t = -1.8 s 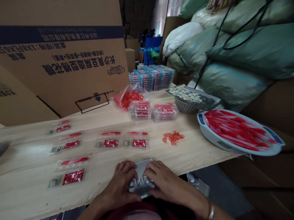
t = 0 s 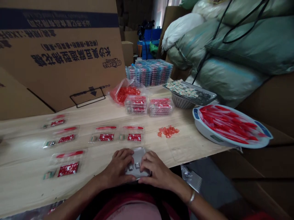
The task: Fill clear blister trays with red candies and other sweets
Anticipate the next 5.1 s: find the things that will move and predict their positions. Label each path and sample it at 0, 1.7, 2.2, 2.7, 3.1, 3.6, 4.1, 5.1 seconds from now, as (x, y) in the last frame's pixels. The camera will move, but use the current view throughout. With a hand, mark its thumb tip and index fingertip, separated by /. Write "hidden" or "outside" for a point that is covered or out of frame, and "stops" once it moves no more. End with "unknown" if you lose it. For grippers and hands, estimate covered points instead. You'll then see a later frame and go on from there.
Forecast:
stack of clear blister trays: (137, 163) (129, 165) (129, 165) (133, 162) (133, 161) (129, 162) (133, 160) (132, 158)
right hand: (140, 183)/(144, 173) (140, 174)/(142, 176) (139, 173)/(142, 178) (140, 173)/(142, 174) (141, 174)/(140, 175) (137, 174)/(142, 169) (139, 174)/(142, 170) (137, 170)/(139, 170)

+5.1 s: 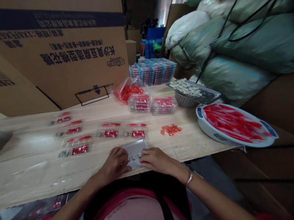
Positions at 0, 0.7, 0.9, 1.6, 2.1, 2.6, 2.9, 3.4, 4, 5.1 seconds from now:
stack of clear blister trays: (135, 154) (134, 154) (134, 153) (136, 161) (133, 160) (135, 158) (132, 157) (129, 159) (133, 157) (67, 175)
clear blister tray: hidden hidden hidden hidden hidden hidden (126, 157) (109, 131) stops
left hand: (130, 168)/(124, 167) (131, 168)/(123, 166) (131, 168)/(124, 166) (137, 184)/(131, 165) (134, 182)/(128, 165) (134, 179)/(128, 165) (127, 169)/(130, 159) (111, 141)/(118, 137) (132, 174)/(129, 165) (46, 196)/(54, 190)
right hand: (140, 166)/(142, 165) (136, 168)/(140, 164) (136, 168)/(136, 167) (140, 177)/(142, 170) (137, 178)/(140, 170) (136, 177)/(137, 176) (136, 166)/(137, 167) (138, 172)/(142, 167) (141, 168)/(143, 167) (151, 170)/(149, 175)

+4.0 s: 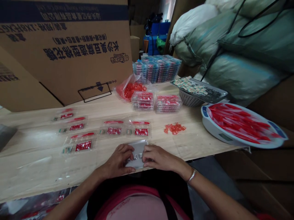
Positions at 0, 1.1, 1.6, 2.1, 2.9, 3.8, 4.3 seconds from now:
stack of clear blister trays: (136, 154) (71, 170) hidden hidden hidden hidden hidden
clear blister tray for red candies: hidden (147, 161) (138, 156) (136, 154) (142, 157) (140, 153) (139, 155)
left hand: (135, 171)/(132, 162) (52, 190)/(59, 185) unknown
right hand: (144, 166)/(146, 164) (155, 167)/(153, 172) (144, 168)/(145, 170) (163, 134)/(161, 134) (148, 160)/(146, 161) (163, 151)/(161, 154) (142, 157)/(142, 159)

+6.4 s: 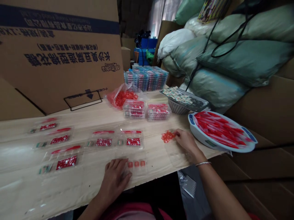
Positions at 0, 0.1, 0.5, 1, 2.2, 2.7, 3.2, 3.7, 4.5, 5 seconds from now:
clear blister tray for red candies: (131, 165) (131, 165) (131, 165) (131, 165) (131, 165) (131, 165) (129, 165) (127, 166) (126, 169) (126, 170)
pinch of red candies: (173, 135) (172, 135) (169, 134) (133, 161) (130, 217) (118, 183) (112, 163) (124, 167) (125, 169) (125, 170)
left hand: (127, 172)/(129, 161) (127, 172)/(128, 162) (124, 172)/(126, 164) (135, 163)/(131, 160) outside/(126, 217) (114, 163)/(118, 164) (110, 164)/(114, 165) (116, 164)/(121, 166) (119, 173)/(123, 173) (120, 179)/(126, 178)
right hand: (176, 136)/(173, 136) (175, 136)/(172, 136) (174, 136)/(172, 136) (138, 160)/(135, 162) outside/(142, 213) (158, 158)/(156, 160) (123, 168)/(124, 172) (128, 169)/(127, 172) (129, 171)/(129, 173) (127, 171)/(127, 173)

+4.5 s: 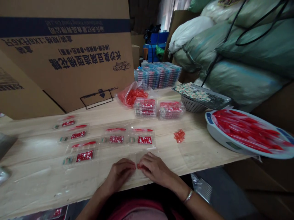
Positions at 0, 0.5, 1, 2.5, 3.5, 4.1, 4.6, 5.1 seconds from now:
clear blister tray for red candies: (140, 166) (139, 167) (139, 167) (130, 140) (139, 130) (116, 115) (120, 114) (120, 114)
blister tray with red beads and stick: (142, 137) (142, 137) (142, 137) (142, 137) (141, 131) (117, 116) (121, 115) (121, 115)
left hand: (133, 169)/(137, 169) (134, 175)/(139, 175) (133, 170)/(137, 172) (101, 140)/(104, 138) (125, 194)/(131, 188) unknown
right hand: (142, 168)/(142, 170) (140, 168)/(140, 170) (141, 168)/(141, 171) (149, 145)/(143, 140) (142, 140)/(139, 127) (117, 122)/(115, 113) (145, 132)/(141, 126) (165, 134)/(161, 127)

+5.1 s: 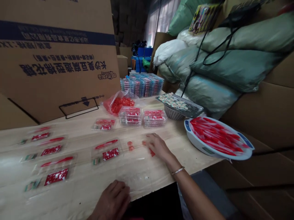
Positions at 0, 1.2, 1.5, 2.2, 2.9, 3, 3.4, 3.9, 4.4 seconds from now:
small clump of red candies: (145, 144) (127, 159) (130, 156) (133, 160) (137, 162) (138, 162) (136, 162) (141, 168) (147, 181)
left hand: (127, 195)/(131, 193) (127, 159)/(126, 155) (132, 153)/(131, 154) (136, 154)/(132, 161) (141, 157)/(137, 162) (143, 157)/(138, 164) (139, 153)/(138, 162) (143, 167)/(142, 171) (150, 179)/(144, 185)
right hand: (149, 143)/(145, 137) (128, 157)/(128, 158) (133, 155)/(133, 158) (136, 157)/(138, 158) (141, 158)/(141, 158) (141, 158)/(141, 158) (140, 162)/(139, 162) (146, 172)/(145, 172) (150, 185)/(151, 187)

